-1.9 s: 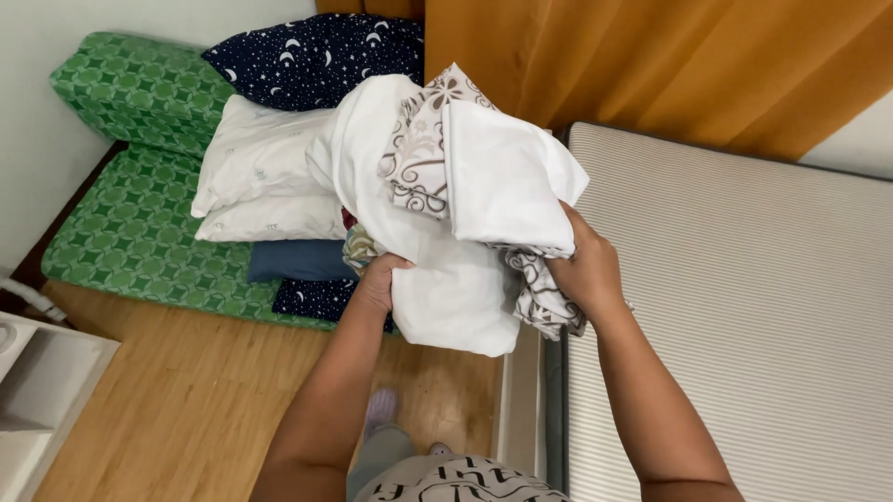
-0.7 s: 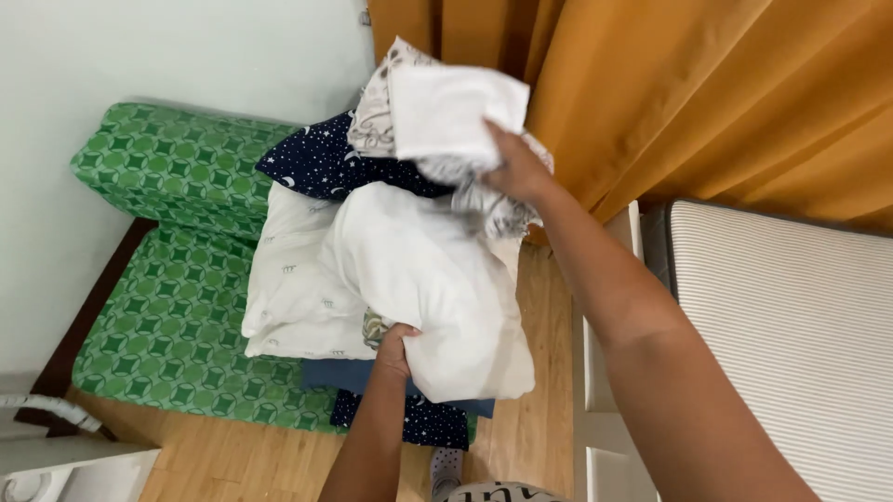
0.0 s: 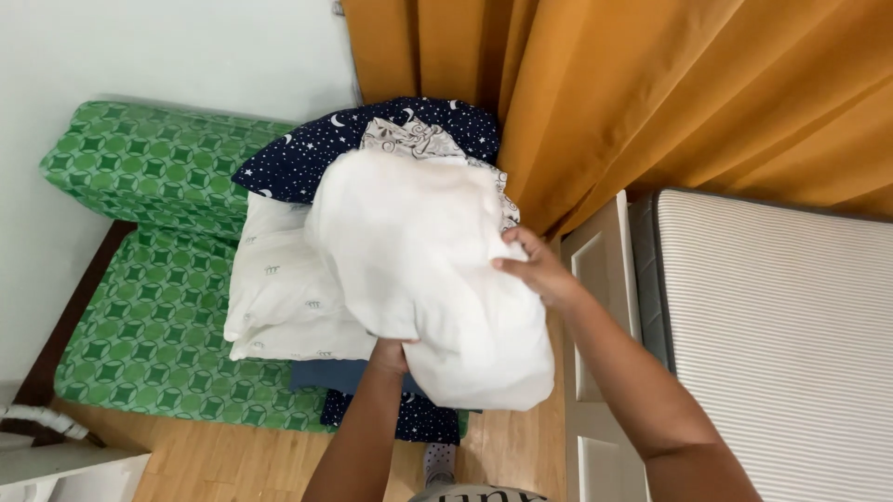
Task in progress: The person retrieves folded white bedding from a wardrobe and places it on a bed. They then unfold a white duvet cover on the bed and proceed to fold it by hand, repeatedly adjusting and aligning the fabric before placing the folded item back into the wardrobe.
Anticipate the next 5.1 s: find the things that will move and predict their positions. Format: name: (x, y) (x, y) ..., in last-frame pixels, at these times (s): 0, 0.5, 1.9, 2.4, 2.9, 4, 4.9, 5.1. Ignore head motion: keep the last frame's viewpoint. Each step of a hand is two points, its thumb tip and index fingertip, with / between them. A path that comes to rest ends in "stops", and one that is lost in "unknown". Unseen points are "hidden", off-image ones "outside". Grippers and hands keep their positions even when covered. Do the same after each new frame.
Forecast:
colorful floral sheet: (396, 291) (436, 226) (592, 301) stops
white bed sheet: (433, 272) (622, 220) (681, 317) (752, 327) (727, 428) (734, 437) (718, 352) (730, 366)
left hand: (417, 338)/(427, 298) (430, 197)/(448, 187) (608, 258)/(615, 263) (614, 226)/(634, 229) (663, 337)/(673, 346) (700, 347)/(705, 354) (712, 233)/(728, 225) (734, 255)/(751, 253)
right hand: (492, 265)/(499, 246) (759, 239)/(790, 238) (855, 402)/(788, 351) outside outside (713, 464)/(700, 467) (695, 476)/(695, 443) (726, 395)/(729, 359)

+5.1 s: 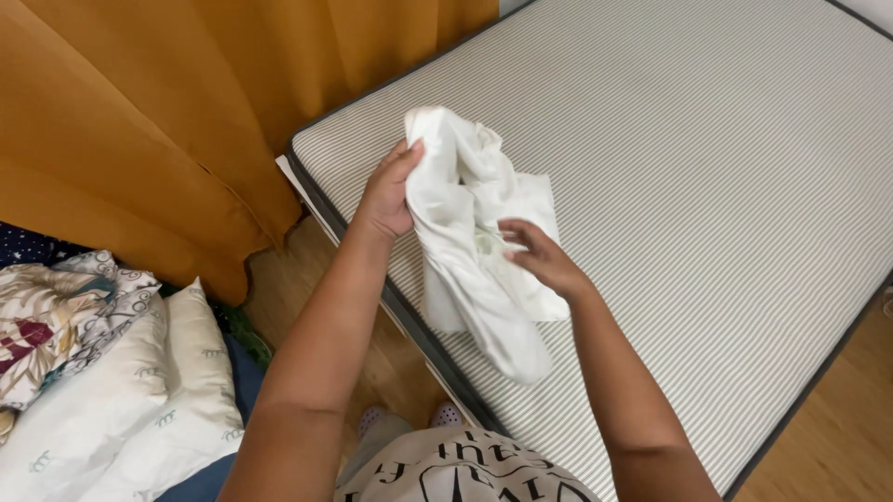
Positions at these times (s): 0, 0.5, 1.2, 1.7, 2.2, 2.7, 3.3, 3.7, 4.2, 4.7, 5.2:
white bed sheet: (481, 237) (439, 245) (552, 151) (479, 236) (490, 231) (467, 260) (477, 290) (554, 363) (539, 374) (564, 434) (631, 430)
left hand: (418, 144)/(437, 131) (314, 104)/(340, 83) (276, 79)/(298, 60) (335, 239)/(330, 232) (335, 227)/(335, 223) (317, 229)/(330, 233) (318, 238)/(320, 240) (512, 354)/(518, 342) (533, 441)/(550, 451) (484, 315)/(475, 287) outside/(663, 501)
right hand: (506, 255)/(501, 221) (499, 297)/(505, 280) (860, 153)/(855, 158) (613, 332)/(625, 330) (616, 354)/(636, 371) (572, 396)/(575, 416) (648, 325)/(664, 303) (608, 390)/(617, 337) outside outside outside

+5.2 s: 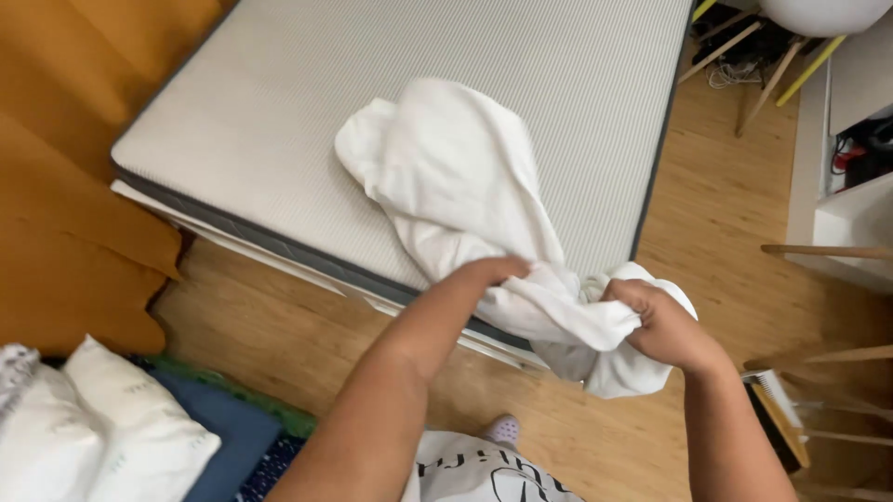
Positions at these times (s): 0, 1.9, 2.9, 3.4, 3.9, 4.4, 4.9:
white bed sheet: (481, 216) (661, 231) (817, 259) (867, 194) outside outside outside
left hand: (535, 273)/(547, 268) (538, 250)/(517, 246) (750, 248)/(735, 229) (856, 137)/(813, 145) (876, 80)/(791, 48) outside/(885, 38) outside
right hand: (611, 334)/(599, 322) (819, 208)/(742, 173) outside outside outside outside outside

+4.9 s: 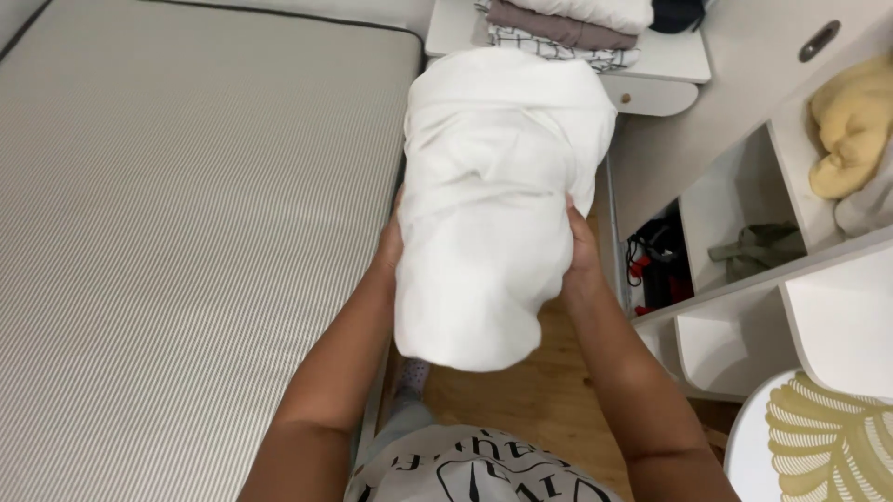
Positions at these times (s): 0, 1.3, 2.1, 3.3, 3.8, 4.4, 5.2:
white bed sheet: (495, 202) outside outside outside outside (850, 327) (821, 357)
white duvet cover: (868, 202) (868, 202) (868, 202) outside outside outside outside
left hand: (405, 181)/(442, 169) (713, 182)/(717, 214) outside outside outside outside outside
right hand: (567, 198)/(535, 189) outside/(862, 269) outside outside outside outside (890, 404)/(877, 421)

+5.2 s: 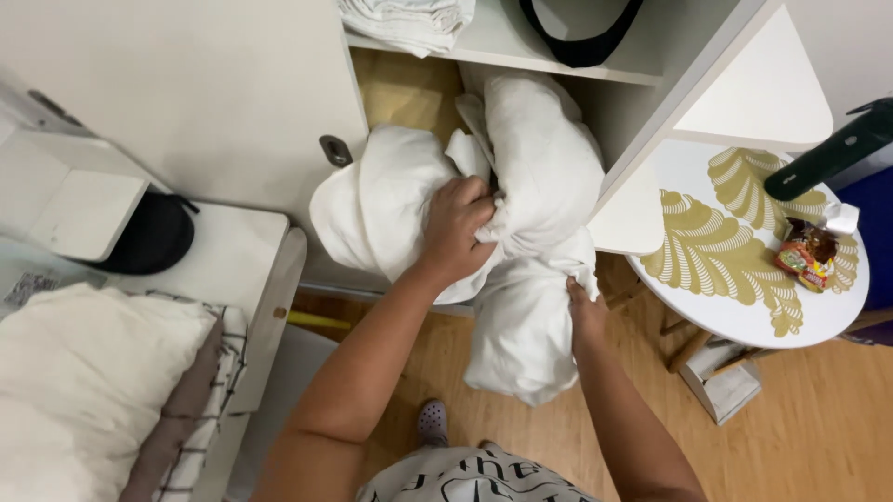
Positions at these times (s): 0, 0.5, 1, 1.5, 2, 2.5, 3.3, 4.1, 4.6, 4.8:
white bed sheet: (527, 328) (488, 348) (456, 278) (480, 140) (465, 130) (444, 141) (455, 117) (455, 117) hidden hidden
white duvet cover: (467, 188) (364, 275) (173, 392) (226, 274) (253, 251) (252, 245) (227, 302) outside outside hidden
left hand: (498, 233)/(494, 220) (311, 323)/(296, 304) (135, 378)/(101, 359) (217, 246)/(210, 231) (255, 215)/(250, 199) (245, 217)/(236, 197) (184, 278)/(162, 258) outside unknown
right hand: (569, 280)/(576, 281) (525, 273)/(523, 266) (495, 248)/(501, 237) (519, 144)/(534, 134) (491, 136)/(531, 143) (416, 215)/(416, 206) (356, 212)/(350, 221) outside outside outside

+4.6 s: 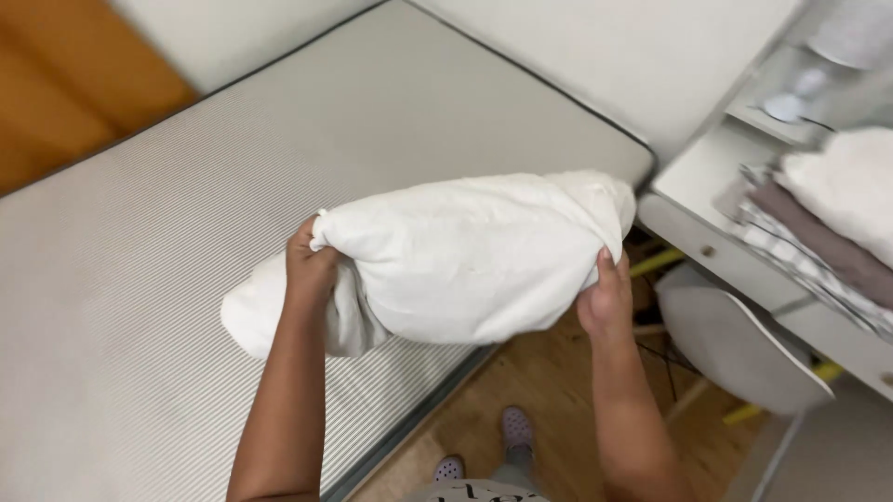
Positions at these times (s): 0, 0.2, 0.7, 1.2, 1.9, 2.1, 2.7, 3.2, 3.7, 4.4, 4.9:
white duvet cover: (440, 262) (356, 228) (306, 314) (257, 329) (232, 237) (282, 225) (317, 305) (332, 300) (336, 260) (336, 293) (302, 262)
left hand: (341, 246)/(343, 224) (224, 258)/(209, 240) (285, 390)/(287, 375) (236, 366)/(234, 347) (206, 360)/(167, 389) (216, 335)/(266, 326) (252, 268)/(241, 243) (315, 295)/(313, 267) (257, 281)/(260, 268) (239, 259)/(229, 259) (81, 218)/(108, 205)
right hand: (606, 243)/(597, 221) (503, 208)/(496, 187) (382, 296)/(381, 295) (297, 322)/(270, 320) (227, 181)/(217, 177) (246, 143)/(255, 146) (359, 251)/(367, 228) (320, 207)/(313, 213) (364, 129)/(369, 118) (363, 249)/(381, 210) (406, 195)/(405, 185)

